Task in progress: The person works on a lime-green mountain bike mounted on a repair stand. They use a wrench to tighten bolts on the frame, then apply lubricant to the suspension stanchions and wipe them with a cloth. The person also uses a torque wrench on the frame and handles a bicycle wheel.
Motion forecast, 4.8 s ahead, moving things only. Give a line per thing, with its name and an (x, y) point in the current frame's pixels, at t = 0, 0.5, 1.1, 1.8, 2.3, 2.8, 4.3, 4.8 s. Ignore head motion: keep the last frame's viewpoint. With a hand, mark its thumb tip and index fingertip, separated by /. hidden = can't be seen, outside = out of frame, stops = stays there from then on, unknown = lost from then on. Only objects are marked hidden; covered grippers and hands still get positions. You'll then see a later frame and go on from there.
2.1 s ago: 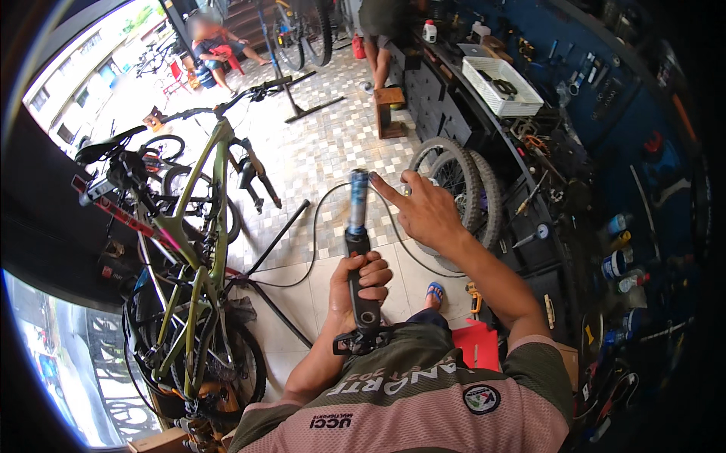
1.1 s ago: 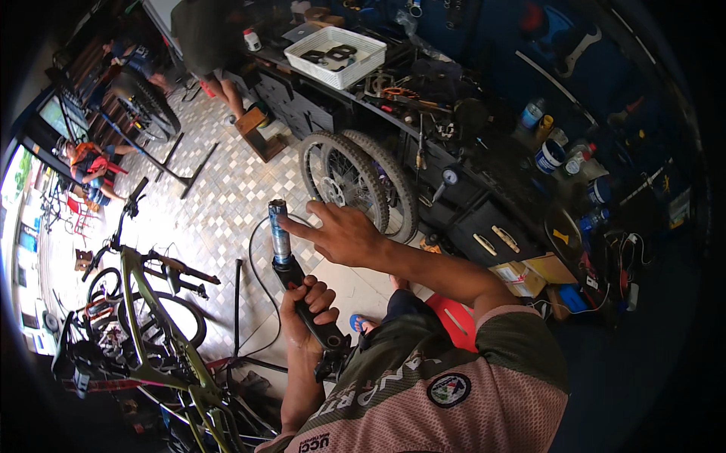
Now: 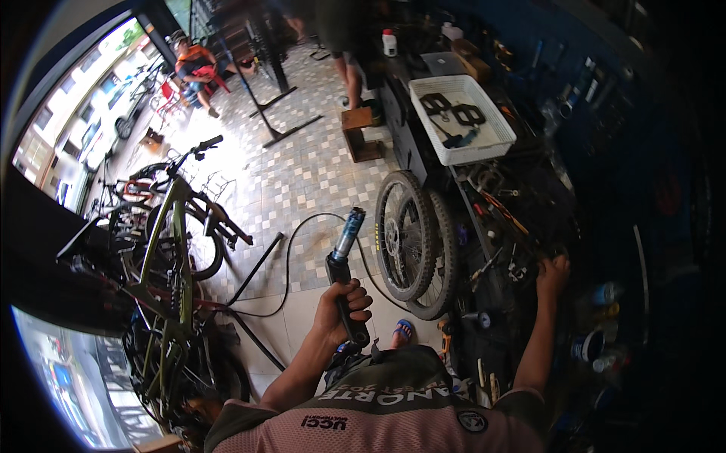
black crank arm with spindle and pedal: (341, 287) (331, 295) (260, 334) (223, 361) (103, 370) (109, 337) (183, 335) (183, 333)
left hand: (348, 286)/(349, 286) (340, 292)/(338, 293) (263, 327)/(265, 329) (226, 359)/(228, 355) (92, 370)/(102, 359) (97, 328)/(110, 331) (174, 332)/(189, 340) (176, 331)/(188, 338)
right hand: (541, 267)/(544, 261) (546, 264)/(555, 261) (546, 254)/(557, 253) (244, 327)/(242, 314) (230, 293)/(230, 287) (219, 302)/(221, 296) (159, 319)/(171, 316) (157, 319)/(170, 314)

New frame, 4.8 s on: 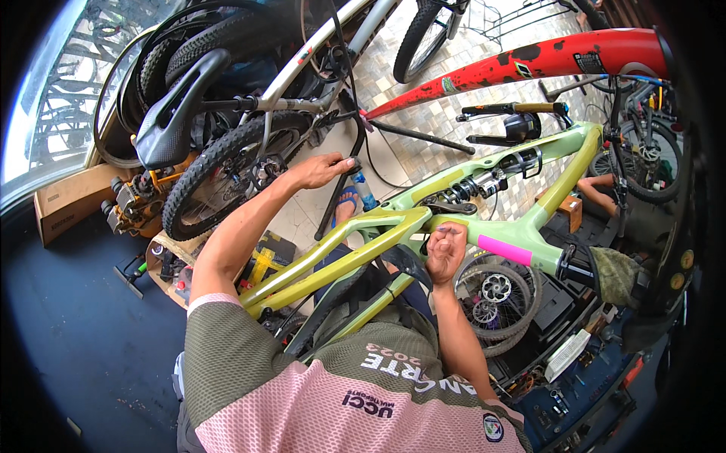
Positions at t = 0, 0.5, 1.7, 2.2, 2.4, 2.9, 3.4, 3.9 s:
black crank arm with spindle and pedal: (353, 169) (355, 174) (367, 199) (369, 201) (370, 201) (373, 202) (370, 203) (361, 184)
left hand: (354, 162)/(341, 171) (352, 162)/(344, 171) (366, 193)/(355, 200) (369, 197)/(359, 203) (369, 198)/(361, 202) (372, 201)/(369, 199) (373, 201)/(356, 204) (360, 180)/(346, 189)
right hand: (444, 243)/(442, 225) (443, 243)/(442, 224) (440, 245)/(442, 223) (442, 247)/(442, 224) (442, 246)/(443, 224) (445, 245)/(447, 226) (413, 187)/(414, 170) (393, 188)/(390, 186)

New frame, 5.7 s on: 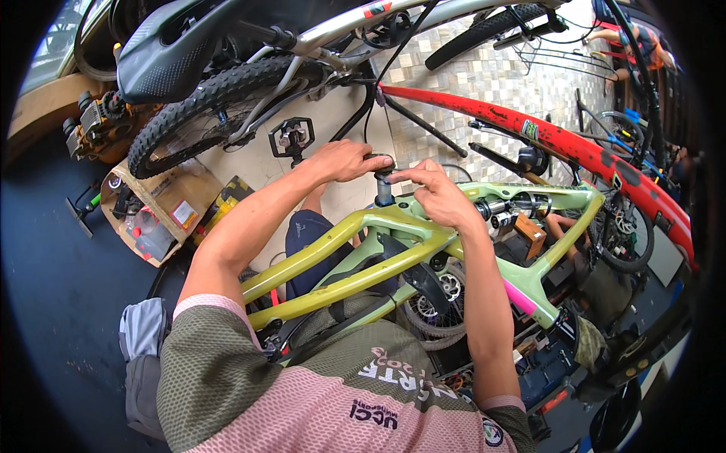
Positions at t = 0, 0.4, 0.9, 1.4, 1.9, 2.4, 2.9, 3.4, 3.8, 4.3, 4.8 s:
black crank arm with spindle and pedal: (379, 165) (377, 161) (365, 168) (374, 190) (385, 216) (400, 233) (400, 233) (400, 233) (400, 233) hidden hidden
left hand: (391, 161)/(363, 166) (387, 154)/(364, 159) (382, 169)/(362, 174) (373, 176)/(368, 174) (398, 164)/(374, 145) (398, 203)/(373, 161) (398, 206)/(373, 170) (398, 209)/(376, 173) (398, 209)/(378, 173) (449, 261)/(460, 243) (419, 362)/(429, 362)
right hand: (418, 196)/(390, 182) (450, 257)/(437, 230) (464, 328)/(470, 306) (445, 327)/(460, 307) (383, 284)/(392, 265) (362, 248)/(377, 223) (347, 221)/(375, 197) (336, 205)/(372, 184) (337, 196)/(366, 176) (355, 301)/(365, 295) (344, 327)/(350, 327)

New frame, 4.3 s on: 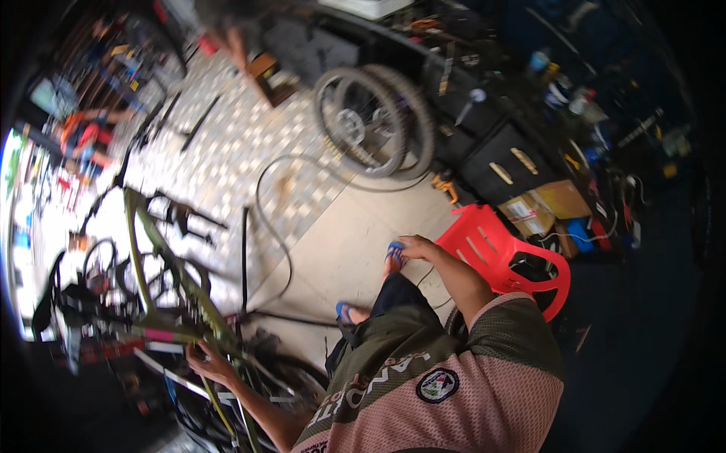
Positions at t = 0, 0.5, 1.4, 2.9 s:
left hand: (201, 339)/(190, 342) (392, 172)/(385, 154) (413, 82)/(410, 70) (485, 71)/(483, 64)
right hand: (399, 254)/(395, 237) (453, 236)/(456, 220) (500, 65)/(503, 57) (545, 142)/(547, 142)

